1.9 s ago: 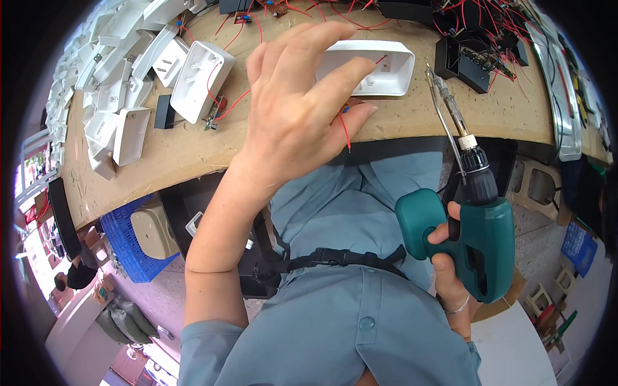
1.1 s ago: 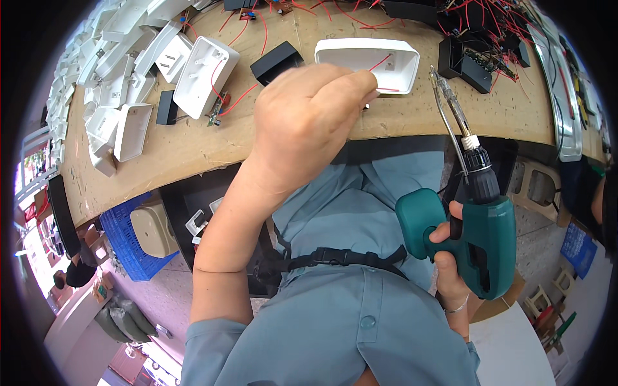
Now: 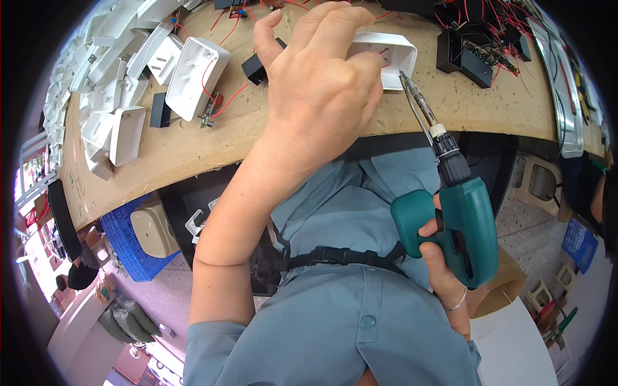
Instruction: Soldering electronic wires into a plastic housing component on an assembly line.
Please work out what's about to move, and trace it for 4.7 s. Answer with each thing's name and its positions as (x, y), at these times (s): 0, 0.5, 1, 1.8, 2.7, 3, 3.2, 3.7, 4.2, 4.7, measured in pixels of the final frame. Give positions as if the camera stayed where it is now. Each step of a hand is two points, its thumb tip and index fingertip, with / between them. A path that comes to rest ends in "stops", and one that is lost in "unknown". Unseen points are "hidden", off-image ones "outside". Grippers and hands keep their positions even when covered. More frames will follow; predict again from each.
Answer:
green soldering gun: (465, 212) (461, 203) (461, 193) (461, 183) (465, 184) (466, 185) (467, 185) (504, 225) (508, 222) (507, 206)
white plastic housing: (382, 58) (386, 60) (387, 59) (391, 56) (393, 56) (394, 55) (393, 54) (393, 58) (385, 58) (129, 225)
black box with wired circuit board: (258, 66) (261, 64) (263, 62) (264, 63) (265, 63) (265, 63) (264, 63) (265, 62) (259, 65) (166, 256)
left hand: (388, 49)/(381, 43) (371, 57)/(364, 52) (371, 67)/(362, 63) (373, 65)/(362, 63) (374, 65)/(363, 65) (376, 65)/(365, 63) (375, 65)/(364, 61) (374, 61)/(366, 59) (376, 60)/(368, 52) (106, 229)/(111, 198)
right hand: (414, 244)/(428, 228) (414, 241)/(432, 200) (407, 231)/(430, 206) (406, 231)/(438, 194) (409, 230)/(434, 202) (410, 231)/(434, 205) (413, 234)/(441, 190) (466, 267)/(488, 202) (485, 266)/(490, 203) (502, 249)/(487, 193)

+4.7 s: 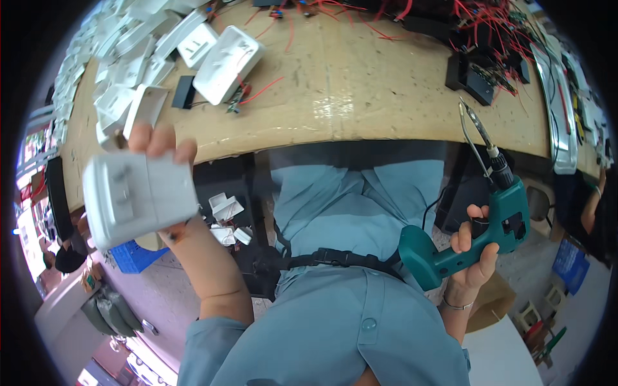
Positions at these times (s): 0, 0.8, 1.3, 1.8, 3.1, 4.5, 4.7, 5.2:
green soldering gun: (502, 212) (500, 197) (503, 199) (508, 200) (508, 190) (475, 128) (494, 153) (480, 238)
white plastic housing: (197, 44) (197, 44) (185, 30) (395, 122) (393, 96) (384, 86) (378, 84) (395, 87)
left hand: (115, 195)/(127, 165) (163, 74)/(175, 50) (166, 44)/(172, 16) (400, 142)/(410, 59) outside (374, 113)/(380, 101) (376, 119)/(383, 113) (380, 95)/(379, 89)
right hand: (497, 251)/(483, 201) (493, 239)/(480, 190) (492, 236)/(481, 189) (498, 244)/(485, 191) (501, 239)/(483, 178) (472, 179)/(449, 99) (482, 204)/(465, 124) (441, 277)/(463, 220)

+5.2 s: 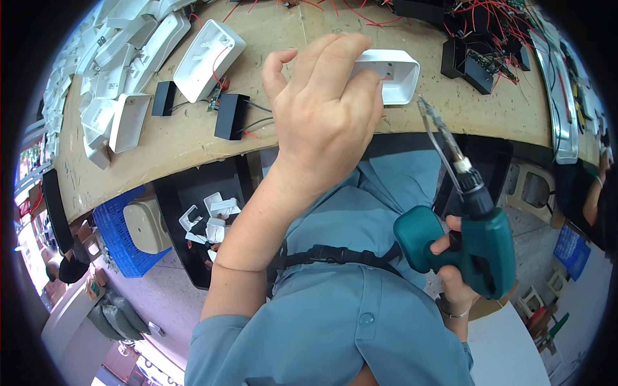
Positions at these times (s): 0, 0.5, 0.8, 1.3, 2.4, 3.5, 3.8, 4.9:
green soldering gun: (482, 234) (465, 213) (466, 204) (469, 197) (468, 193) (469, 194) (470, 199) (497, 246)
white plastic housing: (388, 76) (391, 75) (393, 74) (393, 73) (395, 73) (395, 73) (395, 72) (367, 75)
left hand: (371, 85)/(370, 79) (368, 82)/(364, 81) (370, 84)/(366, 82) (370, 83)/(366, 80) (368, 86)/(365, 82) (368, 86)/(365, 82) (369, 84)/(365, 80) (358, 144)/(366, 134)
right hand: (442, 276)/(464, 215) (416, 256)/(442, 204) (418, 250)/(443, 198) (419, 244)/(446, 192) (416, 242)/(444, 205) (418, 247)/(451, 192) (418, 252)/(455, 197) (445, 283)/(471, 222)

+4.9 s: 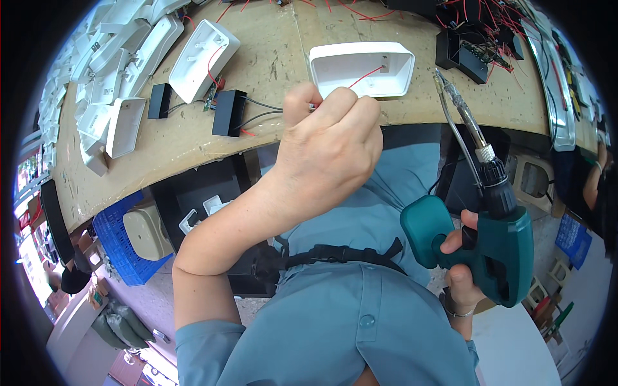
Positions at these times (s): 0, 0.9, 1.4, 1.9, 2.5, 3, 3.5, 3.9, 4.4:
green soldering gun: (500, 234) (482, 223) (474, 201) (471, 186) (470, 179) (470, 178) (469, 182) (469, 184) (492, 218)
white plastic housing: (362, 69) (362, 69) (384, 67) (387, 68) (387, 67) (386, 66) (386, 67) (387, 67) (371, 61)
left hand: (356, 139)/(364, 128) (365, 79)/(367, 74) (361, 67)/(360, 73) (363, 67)/(362, 73) (363, 68)/(363, 71) (363, 68)/(363, 71) (364, 69)/(363, 67) (366, 70)/(365, 67) (352, 69)/(347, 61)
right hand: (451, 274)/(473, 212) (432, 261)/(462, 208) (427, 245)/(455, 191) (424, 229)/(446, 180) (424, 223)/(444, 180) (427, 224)/(448, 183) (421, 231)/(449, 178) (422, 230)/(449, 178) (440, 258)/(469, 200)

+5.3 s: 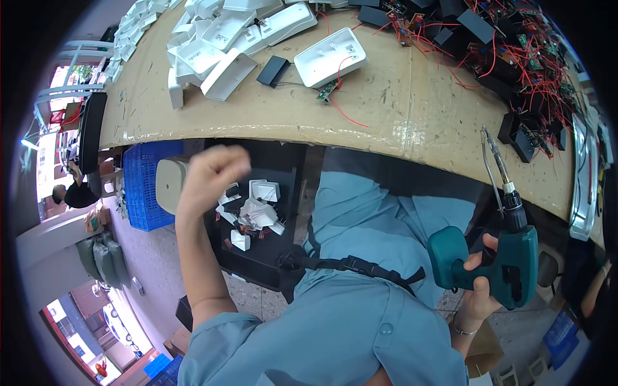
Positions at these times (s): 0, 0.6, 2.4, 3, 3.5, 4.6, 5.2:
green soldering gun: (512, 251) (516, 247) (538, 253) (528, 216) (522, 171) (524, 210) (501, 283)
white plastic housing: (229, 76) (319, 77) (464, 123) (464, 123) (468, 139) (455, 125) (455, 125)
black box with wired circuit board: hidden hidden hidden (433, 99) (420, 103) (363, 100) (366, 103)
left hand: (246, 166)/(244, 158) (288, 72)/(292, 53) unknown
right hand: (478, 281)/(506, 235) (483, 275)/(507, 234) (512, 270)/(533, 239) (513, 249)/(513, 192) (507, 201)/(508, 149) (505, 241)/(507, 180) (461, 302)/(489, 264)

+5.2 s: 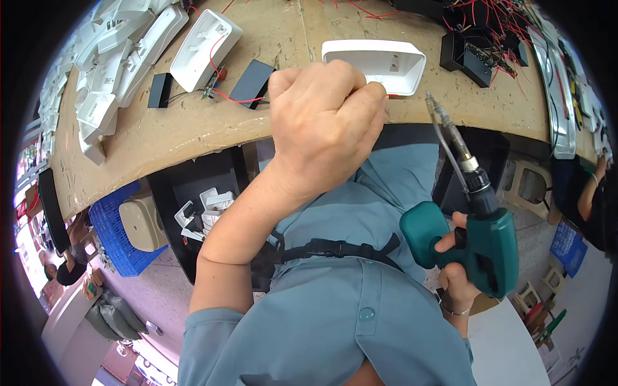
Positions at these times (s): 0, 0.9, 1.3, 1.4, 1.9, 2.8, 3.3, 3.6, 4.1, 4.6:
green soldering gun: (487, 236) (465, 204) (464, 195) (463, 193) (464, 187) (466, 187) (466, 188) (470, 197) (498, 240) (497, 241)
white plastic housing: (376, 66) (398, 67) (400, 66) (399, 66) hidden hidden hidden (401, 66) (385, 69) (385, 69)
black box with wired circuit board: (252, 83) (254, 82) (256, 82) (255, 82) hidden hidden hidden (253, 83) (245, 96) (254, 83)
left hand: (373, 103)/(374, 100) (377, 75)/(371, 72) stops
right hand: (443, 269)/(468, 216) (415, 245)/(437, 202) (415, 237)/(437, 192) (414, 234)/(438, 190) (413, 231)/(436, 194) (413, 230)/(433, 208) (415, 239)/(442, 187) (418, 245)/(449, 192) (448, 274)/(468, 212) (451, 274)/(466, 209)

